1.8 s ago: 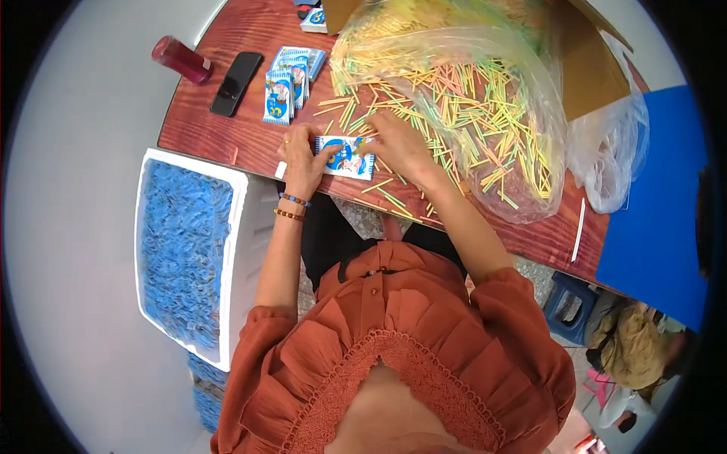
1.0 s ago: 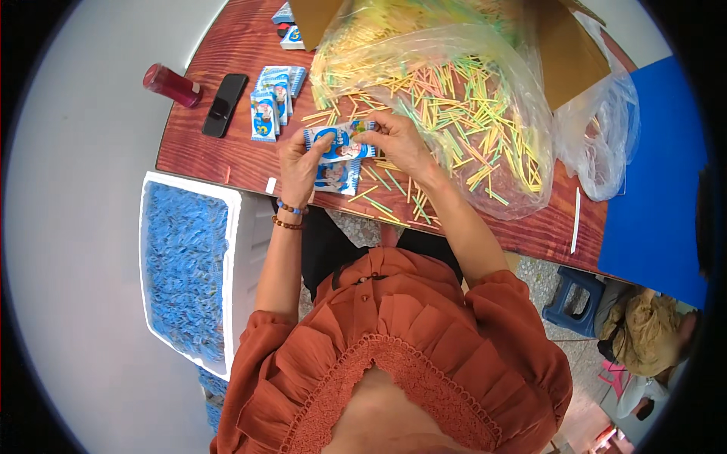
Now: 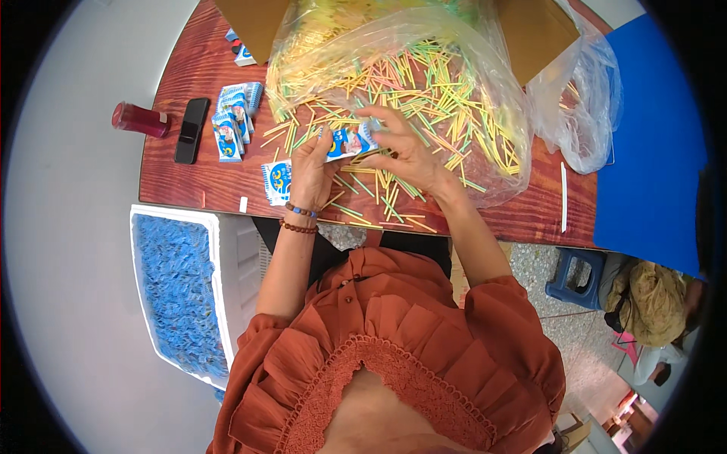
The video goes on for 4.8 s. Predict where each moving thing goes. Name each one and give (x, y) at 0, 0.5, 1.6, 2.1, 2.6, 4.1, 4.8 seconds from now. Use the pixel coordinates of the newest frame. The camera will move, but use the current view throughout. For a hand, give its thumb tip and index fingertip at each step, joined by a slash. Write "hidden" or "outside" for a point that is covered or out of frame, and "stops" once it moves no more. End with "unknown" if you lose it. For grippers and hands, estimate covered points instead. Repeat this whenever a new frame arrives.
blue and white candy packet: (348, 140) (347, 143) (334, 143) (357, 126) (368, 121) (360, 104) (274, 120)
bunch of colored candy straws: hidden hidden (412, 103) (428, 80) (413, 81) (380, 83) hidden
left hand: (327, 130)/(339, 135) (320, 135)/(337, 148) (308, 139)/(326, 144) (331, 124)/(350, 130) (340, 116)/(357, 115) (337, 104)/(358, 98) (272, 127)/(278, 116)
right hand: (367, 161)/(357, 145) (442, 108)/(431, 90) (421, 111)/(415, 100) (423, 68)/(410, 68) (407, 77)/(398, 75) (378, 69)/(363, 56) (291, 106)/(291, 108)

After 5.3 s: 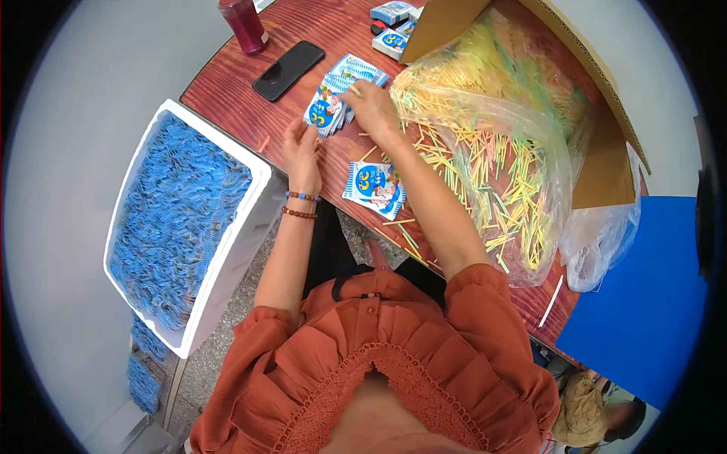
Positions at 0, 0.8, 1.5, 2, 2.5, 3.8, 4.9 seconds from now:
blue and white candy packet: (373, 183) (396, 159) (445, 179) (441, 188) (426, 173) (433, 178) (437, 173)
bunch of colored candy straws: hidden hidden hidden hidden hidden (506, 148) (533, 155)
left hand: (309, 124)/(302, 118) (387, 152)/(390, 148) (418, 159)/(425, 173) (426, 165)/(428, 185) (404, 155)/(413, 172) (412, 161)/(419, 176) (414, 159)/(422, 171)
right hand: (341, 96)/(353, 96) (410, 165)/(407, 160) (467, 195)/(468, 180) (449, 207)/(450, 205) (510, 134)/(515, 135) (502, 159)/(507, 152) (521, 161)/(517, 158)

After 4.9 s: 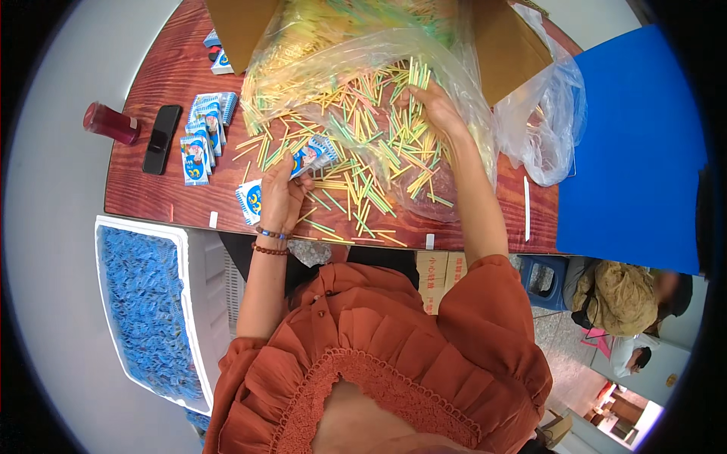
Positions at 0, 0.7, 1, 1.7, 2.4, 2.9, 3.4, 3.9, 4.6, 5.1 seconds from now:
blue and white candy packet: (310, 155) (319, 147) (317, 141) (310, 142) (297, 134) (243, 147) (198, 159) stops
blue and white candy packet: (256, 199) (256, 199) (256, 199) (256, 199) (256, 199) (256, 199) (256, 199) (260, 198) (248, 175) (278, 167)
bunch of colored candy straws: (418, 76) (424, 84) (391, 94) (345, 113) (308, 124) hidden hidden hidden hidden hidden
left hand: (287, 154)/(301, 160) (293, 147)/(308, 154) (289, 144)/(307, 148) (289, 142)/(308, 142) (279, 141)/(294, 126) (244, 159)/(251, 144) (197, 182)/(189, 179) (266, 185)/(253, 180) (254, 169)/(252, 170) (267, 161)/(269, 163)
right hand: (409, 89)/(405, 89) (427, 73)/(410, 71) (391, 88)/(367, 87) (336, 117)/(316, 111) (328, 106)/(306, 79) (256, 147)/(257, 142) (211, 142)/(221, 144) (357, 122)/(364, 105) (271, 164)/(272, 162) (297, 166)/(294, 165)

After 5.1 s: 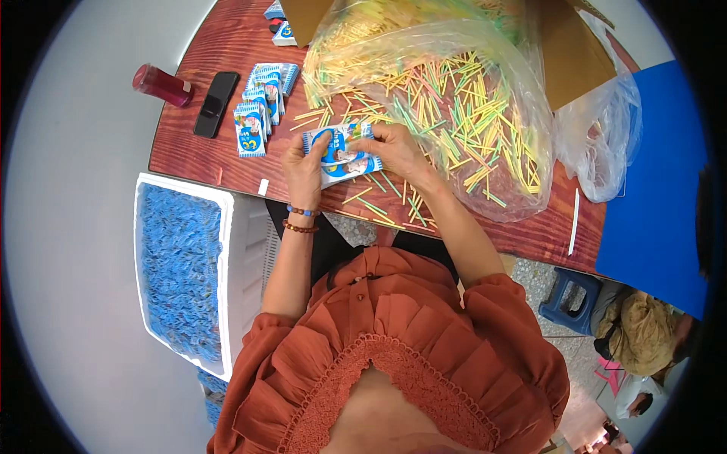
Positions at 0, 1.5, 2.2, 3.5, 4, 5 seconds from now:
blue and white candy packet: (338, 142) (372, 139) (367, 139) (372, 139) (373, 140) (371, 128)
bunch of colored candy straws: hidden hidden hidden (474, 76) (477, 74) (417, 102)
left hand: (325, 136)/(327, 138) (340, 124)/(353, 134) (338, 124)/(352, 139) (344, 128)/(360, 136) (345, 129)/(362, 135) (344, 118)/(363, 122)
right hand: (356, 144)/(352, 143) (387, 155)/(388, 137) (480, 105)/(487, 111) (465, 80)/(458, 78) (469, 70)/(466, 67) (404, 96)/(385, 81)

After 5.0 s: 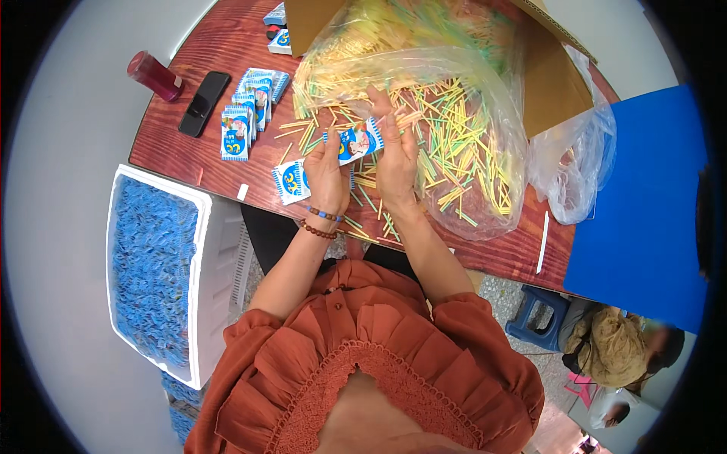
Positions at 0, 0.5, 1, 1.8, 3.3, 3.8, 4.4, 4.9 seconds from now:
blue and white candy packet: (356, 142) (354, 141) (348, 136) (287, 140) (234, 141) stops
blue and white candy packet: (302, 178) (302, 178) (302, 178) (302, 178) (314, 157) (331, 154) (347, 149) (352, 152)
bunch of colored candy straws: (402, 120) (394, 122) (368, 122) hidden hidden hidden hidden hidden
left hand: (330, 130)/(348, 136) (328, 130)/(345, 135) (323, 129)/(343, 127) (272, 139)/(287, 123) (303, 156)/(295, 146) (314, 148)/(319, 145) (325, 139)/(336, 143) (332, 140)/(347, 152)
right hand: (391, 114)/(374, 98) (418, 96)/(391, 78) (385, 102)/(363, 86) (309, 134)/(302, 134) (338, 149)/(343, 144) (346, 148)/(344, 149) (363, 170)/(359, 151) (367, 167)/(355, 157)

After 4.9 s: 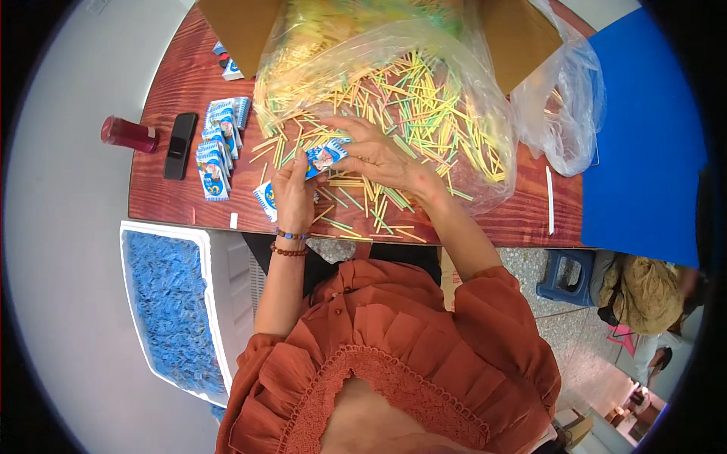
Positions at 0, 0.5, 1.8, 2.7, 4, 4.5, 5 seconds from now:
bunch of colored candy straws: hidden hidden (427, 71) (403, 107) (426, 113) (408, 119) (408, 133)
left hand: (301, 151)/(320, 158) (290, 156)/(312, 163) (305, 146)/(323, 152) (302, 143)/(314, 142) (307, 141)/(328, 148) (315, 141)/(335, 152) (316, 137)/(337, 147)
right hand: (341, 169)/(327, 161) (386, 71)/(385, 67) (419, 72)/(409, 65) (383, 112)/(375, 113) (402, 117)/(391, 117) (390, 117)/(379, 121) (388, 134)/(385, 129)

